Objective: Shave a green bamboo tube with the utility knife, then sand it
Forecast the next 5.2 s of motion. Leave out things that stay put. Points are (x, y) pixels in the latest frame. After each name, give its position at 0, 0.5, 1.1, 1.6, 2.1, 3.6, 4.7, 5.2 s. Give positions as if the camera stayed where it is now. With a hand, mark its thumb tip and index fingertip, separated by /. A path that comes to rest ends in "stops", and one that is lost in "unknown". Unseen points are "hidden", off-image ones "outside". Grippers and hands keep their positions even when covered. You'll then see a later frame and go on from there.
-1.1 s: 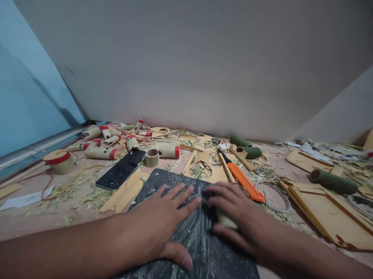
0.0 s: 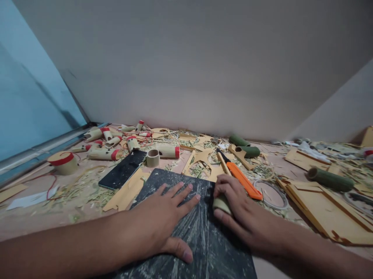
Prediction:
pale shaved bamboo tube: (222, 203) (224, 198) (221, 235) (219, 228) (221, 216) (227, 225) (224, 220) (225, 210)
right hand: (215, 229)/(212, 216) (217, 212)/(216, 186) (219, 239)/(202, 206) (216, 228)/(200, 198) (217, 234)/(206, 194) (223, 245)/(210, 212) (217, 241)/(206, 211) (216, 241)/(205, 201)

